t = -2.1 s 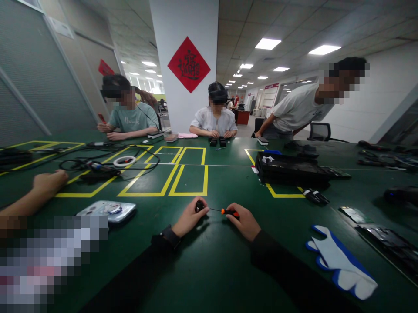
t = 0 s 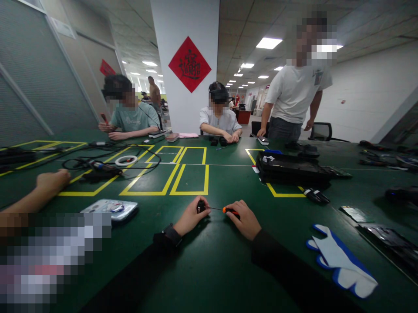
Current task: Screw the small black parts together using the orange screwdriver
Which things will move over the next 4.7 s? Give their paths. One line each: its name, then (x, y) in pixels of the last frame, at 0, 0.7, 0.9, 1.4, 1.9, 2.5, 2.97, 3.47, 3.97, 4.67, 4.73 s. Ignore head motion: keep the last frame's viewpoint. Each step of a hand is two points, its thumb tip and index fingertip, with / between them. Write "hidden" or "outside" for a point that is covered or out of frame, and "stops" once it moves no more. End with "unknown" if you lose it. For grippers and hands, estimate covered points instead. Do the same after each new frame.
small black plastic part: (201, 206) (199, 206) (198, 206) (198, 207) (201, 211) (216, 216) (275, 186) (313, 199) (324, 202) stops
left hand: (210, 210)/(208, 205) (209, 209)/(207, 204) (209, 208)/(206, 204) (207, 210)/(206, 205) (207, 209)/(206, 194) (210, 212)/(214, 204) (208, 211)/(208, 204) (211, 213)/(209, 213) (210, 210)/(209, 211) (220, 214)/(219, 209) (220, 214)/(219, 210)
right hand: (229, 213)/(226, 210) (232, 211)/(229, 210) (231, 212)/(229, 210) (231, 211)/(230, 210) (220, 221)/(218, 205) (219, 225)/(216, 208) (271, 188)/(276, 182) (309, 204)/(315, 201) (323, 206)/(324, 201) (224, 213)/(222, 210) (223, 215)/(221, 213)

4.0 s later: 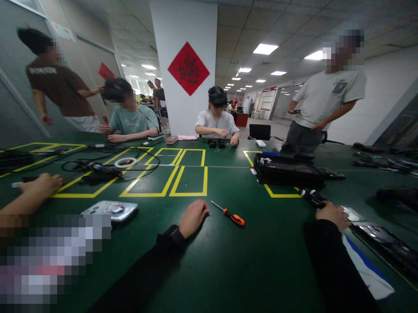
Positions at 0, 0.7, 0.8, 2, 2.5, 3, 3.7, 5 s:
left hand: (209, 210)/(209, 212) (219, 213)/(218, 209) (219, 213)/(218, 210) (219, 213)/(221, 212) (220, 214)/(221, 214) (220, 215)/(221, 215) stops
right hand: (317, 206)/(319, 201) (223, 213)/(221, 210) (222, 214)/(220, 213) (323, 200)/(324, 199) (314, 199)/(314, 197) (315, 202)/(315, 201) (322, 204)/(319, 203) (321, 203)/(320, 202)

